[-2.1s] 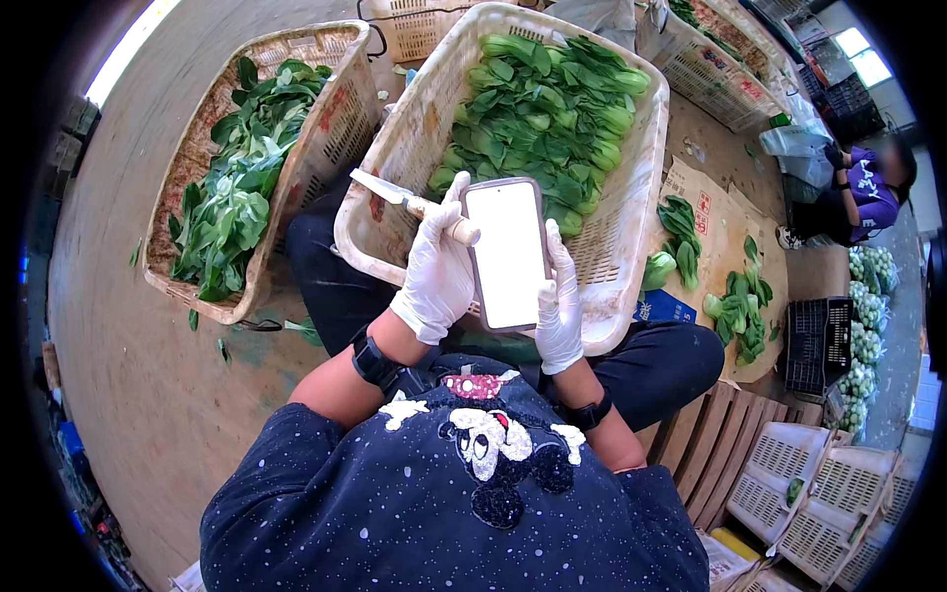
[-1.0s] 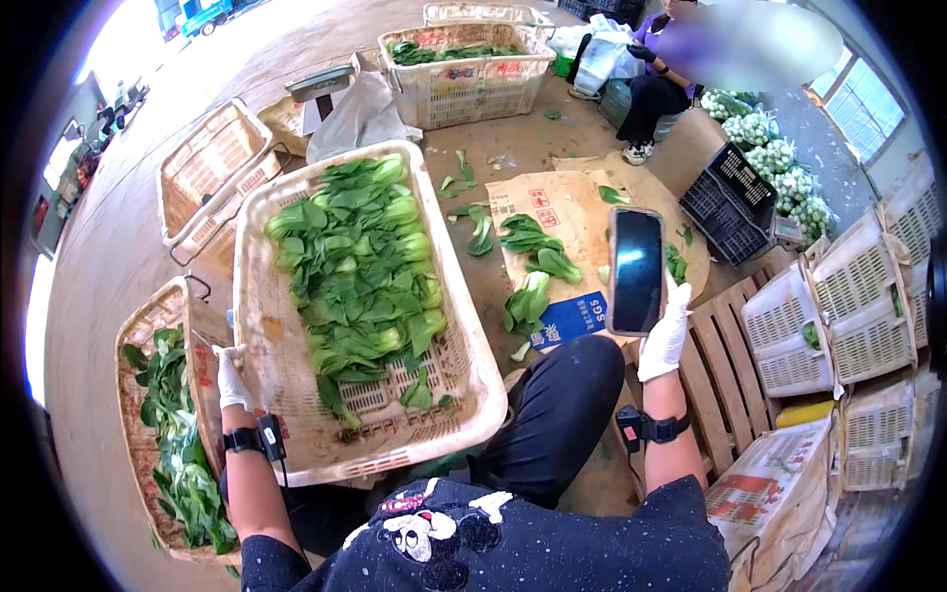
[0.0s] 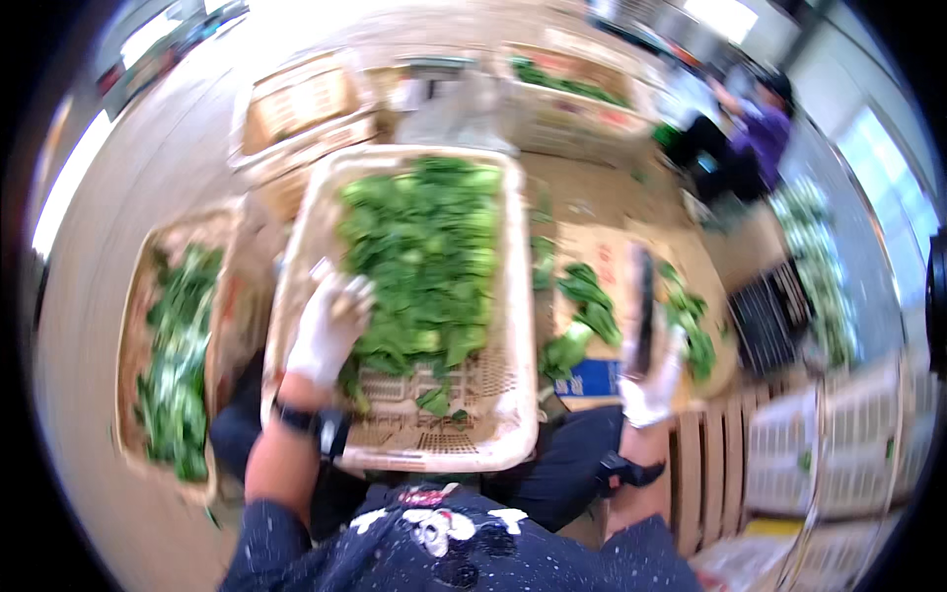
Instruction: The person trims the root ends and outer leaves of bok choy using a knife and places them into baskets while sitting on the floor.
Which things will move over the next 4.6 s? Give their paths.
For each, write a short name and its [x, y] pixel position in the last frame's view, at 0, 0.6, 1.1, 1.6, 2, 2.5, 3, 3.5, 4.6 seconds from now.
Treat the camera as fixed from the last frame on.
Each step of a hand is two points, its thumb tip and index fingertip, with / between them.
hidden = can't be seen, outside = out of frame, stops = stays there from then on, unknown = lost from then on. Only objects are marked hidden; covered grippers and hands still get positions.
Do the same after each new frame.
smartphone: [639, 311] [443, 80] [728, 274] [736, 276] [735, 260] [738, 272] [728, 271] [637, 504] hidden
knife with wooden handle: [334, 287] hidden hidden [377, 307] [386, 324] [397, 332] [396, 330] [419, 337] [501, 333]
left hand: [348, 280]/[360, 279] [465, 110]/[463, 113] [434, 160]/[437, 172] [383, 321]/[392, 330] [392, 332]/[401, 342] [402, 341]/[411, 354] [404, 339]/[410, 351] [422, 332]/[426, 347] [505, 381]/[499, 382]
right hand: [687, 331]/[660, 306] [704, 293]/[682, 282] [747, 292]/[729, 284] [755, 285]/[735, 282] [756, 270]/[737, 267] [754, 278]/[735, 281] [751, 283]/[736, 281] [648, 513]/[646, 507] [562, 384]/[558, 360]

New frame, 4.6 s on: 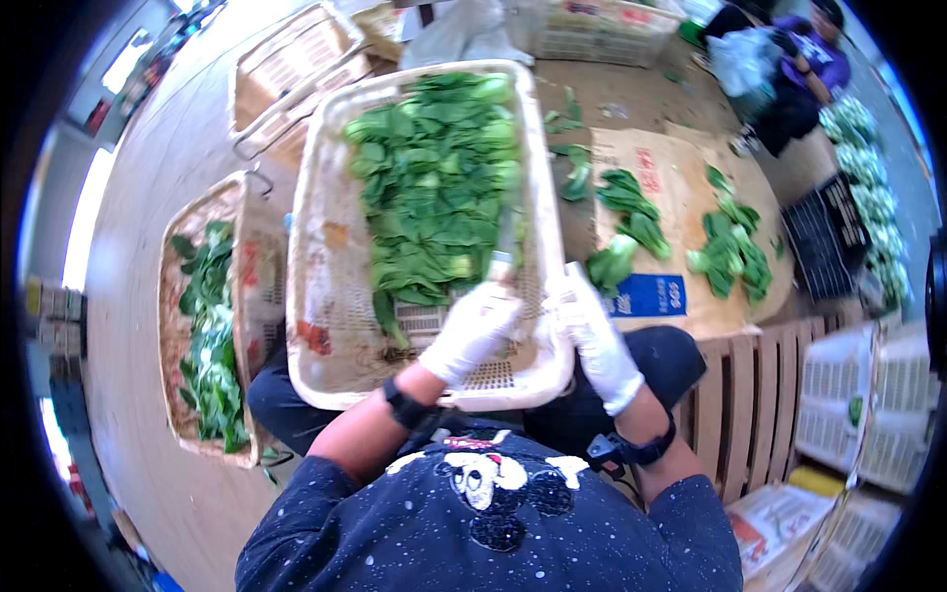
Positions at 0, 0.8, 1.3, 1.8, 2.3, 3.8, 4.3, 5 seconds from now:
knife with wooden handle: [503, 255] [584, 236] [578, 233] [472, 198] [179, 409] [182, 364] [191, 430] [203, 351]
head of bok choy: [422, 281] [428, 283] [430, 288] [363, 293] [211, 410] [227, 389] [223, 414] [246, 362]
left hand: [515, 307]/[511, 310] [459, 288]/[455, 272] [462, 293]/[461, 275] [333, 277]/[358, 235] [193, 406]/[173, 388] [199, 397]/[186, 383] [197, 417]/[185, 408] [244, 373]/[194, 346]
right hand: [577, 306]/[572, 276] [554, 268]/[548, 257] [545, 274]/[540, 260] [469, 260]/[470, 222] [194, 371]/[171, 375] [200, 392]/[189, 370] [190, 396]/[174, 395] [225, 382]/[200, 331]

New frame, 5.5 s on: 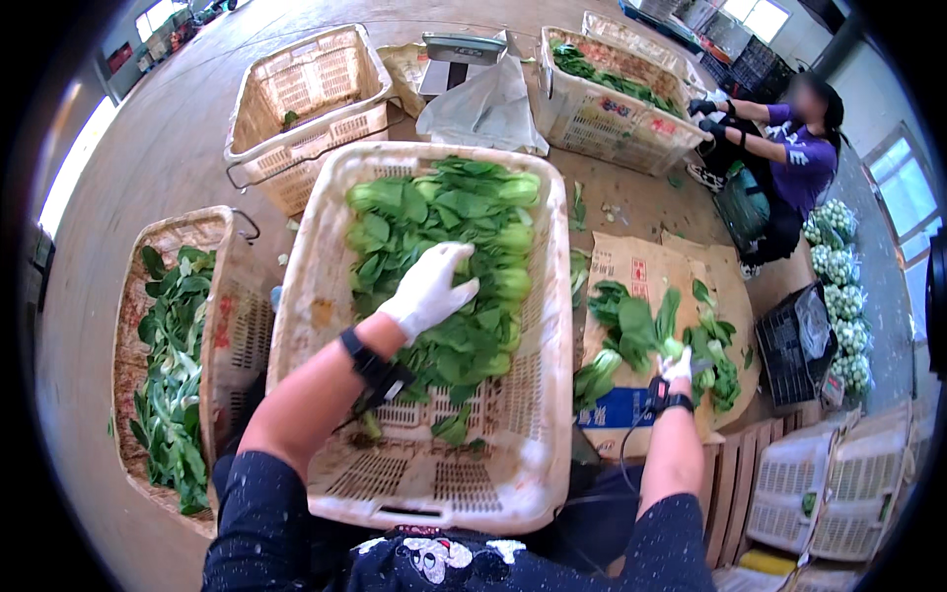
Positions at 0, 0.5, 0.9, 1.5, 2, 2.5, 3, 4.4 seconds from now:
knife with wooden handle: [505, 337] [706, 260] [193, 379] [162, 306] [161, 348] [173, 377] [132, 357] [129, 418]
head of bok choy: [644, 333] [626, 304] hidden hidden hidden hidden hidden hidden
head of bok choy: [462, 278] [484, 194] [206, 349] [146, 421] [175, 430] [147, 398] [138, 390] [173, 443]
left hand: [482, 279]/[478, 241] [499, 208]/[477, 166] [227, 370]/[191, 317] [154, 422]/[125, 408] [132, 420]/[114, 400] [171, 417]/[124, 417] [171, 413]/[147, 410] [130, 454]/[134, 408]
right hand: [702, 344]/[683, 346] [680, 257]/[672, 251] [232, 346]/[210, 333] [177, 342]/[181, 333] [173, 417]/[160, 358] [182, 433]/[162, 383] [149, 418]/[149, 387] [138, 395]/[118, 386]

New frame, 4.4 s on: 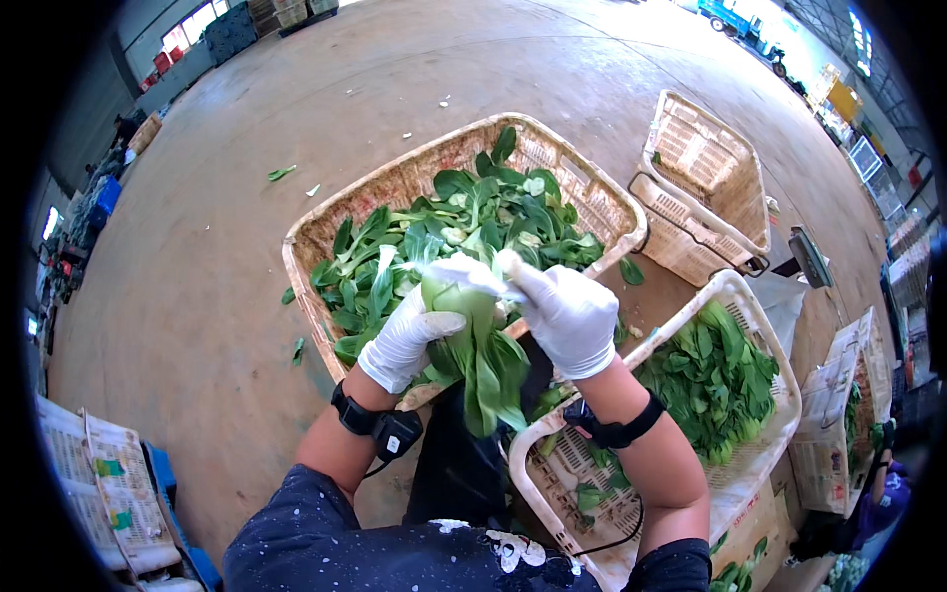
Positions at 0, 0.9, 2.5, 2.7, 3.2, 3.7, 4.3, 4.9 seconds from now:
knife with wooden handle: [481, 281] [809, 490] [814, 505] [756, 417] [501, 311] [434, 336] [540, 263] [702, 406]
head of bok choy: [473, 337] [736, 471] [734, 523] [734, 523] hidden hidden hidden hidden
head of bok choy: hidden hidden [739, 460] [713, 458] [451, 405] [421, 399] [417, 371] [597, 463]
left hand: [463, 320]/[485, 274] [700, 499]/[739, 433] [751, 462]/[756, 425] [719, 471]/[726, 418] [485, 407]/[480, 344] [446, 365]/[456, 317] [470, 372]/[420, 303] [600, 474]/[614, 395]
right hand: [524, 282]/[518, 250] [767, 507]/[782, 482] [787, 509]/[794, 501] [717, 466]/[751, 432] [537, 398]/[523, 354] [493, 327]/[478, 305] [567, 293]/[572, 287] [637, 472]/[661, 392]

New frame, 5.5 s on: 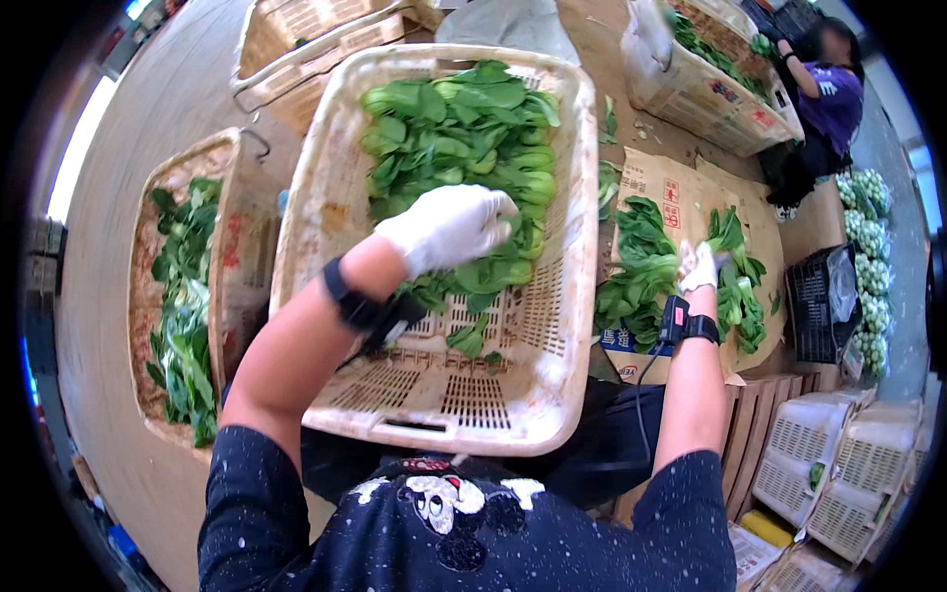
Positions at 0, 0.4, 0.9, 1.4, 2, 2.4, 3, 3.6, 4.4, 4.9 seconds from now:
knife with wooden handle: [713, 260] [727, 211] [533, 168] [153, 379] [111, 349] [108, 385] [72, 185] [200, 141] [552, 163] [153, 385]
head of bok choy: hidden [521, 184] [350, 234] [123, 416] [130, 440] [150, 462] [150, 462] [675, 198] [649, 230] hidden
head of bok choy: hidden hidden hidden hidden hidden hidden hidden hidden [353, 245] [123, 427]
left hand: [510, 230]/[513, 212] [536, 209]/[530, 178] [378, 220]/[372, 167] [156, 378]/[131, 375] [146, 410]/[133, 388] [127, 435]/[140, 393] [178, 459]/[145, 404] [408, 245]/[392, 200] [358, 232]/[353, 178] [174, 380]/[148, 356]
right hand: [713, 241]/[702, 244] [705, 223]/[685, 209] [523, 219]/[522, 191] [159, 345]/[154, 340] [131, 358]/[126, 342] [130, 419]/[124, 390] [90, 259]/[98, 235] [717, 224]/[735, 229] [542, 214]/[535, 169] [169, 353]/[157, 345]

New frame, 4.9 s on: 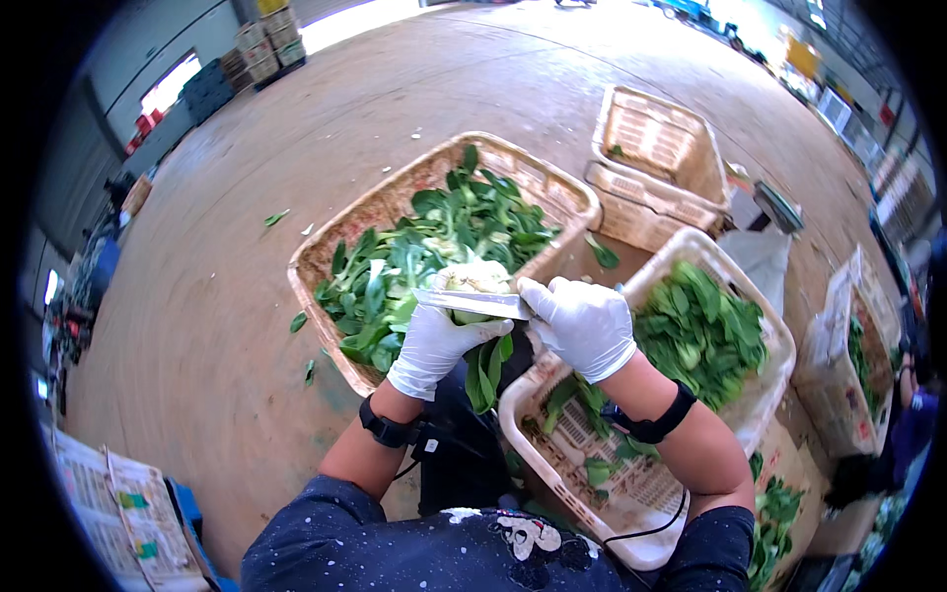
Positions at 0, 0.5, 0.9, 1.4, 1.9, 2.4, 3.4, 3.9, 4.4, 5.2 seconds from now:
knife with wooden handle: [476, 303] [534, 235] [433, 253] [765, 377] [790, 492] [811, 440] [531, 273] [425, 284] [444, 267] hidden
head of bok choy: [478, 311] [414, 275] [436, 322] [732, 435] [805, 425] [805, 425] hidden hidden hidden hidden
head of bok choy: [689, 281] [689, 281] [689, 281] [689, 281] [688, 288] [730, 295] [462, 324] [415, 291] [419, 296] [734, 517]
left hand: [508, 326]/[487, 279] [457, 288]/[427, 256] [434, 315]/[446, 296] [421, 249]/[407, 231] [674, 261]/[662, 277] [719, 313]/[707, 268] [490, 345]/[475, 292] [445, 299]/[422, 265] [444, 306]/[424, 263] [658, 302]/[651, 291]
right hand: [533, 309]/[534, 295] [535, 241]/[541, 242] [445, 306]/[445, 279] [748, 411]/[731, 396] [776, 493]/[774, 497] [787, 449]/[786, 445] [505, 313]/[511, 275] [463, 277]/[466, 273] [436, 304]/[441, 255] [775, 518]/[764, 526]

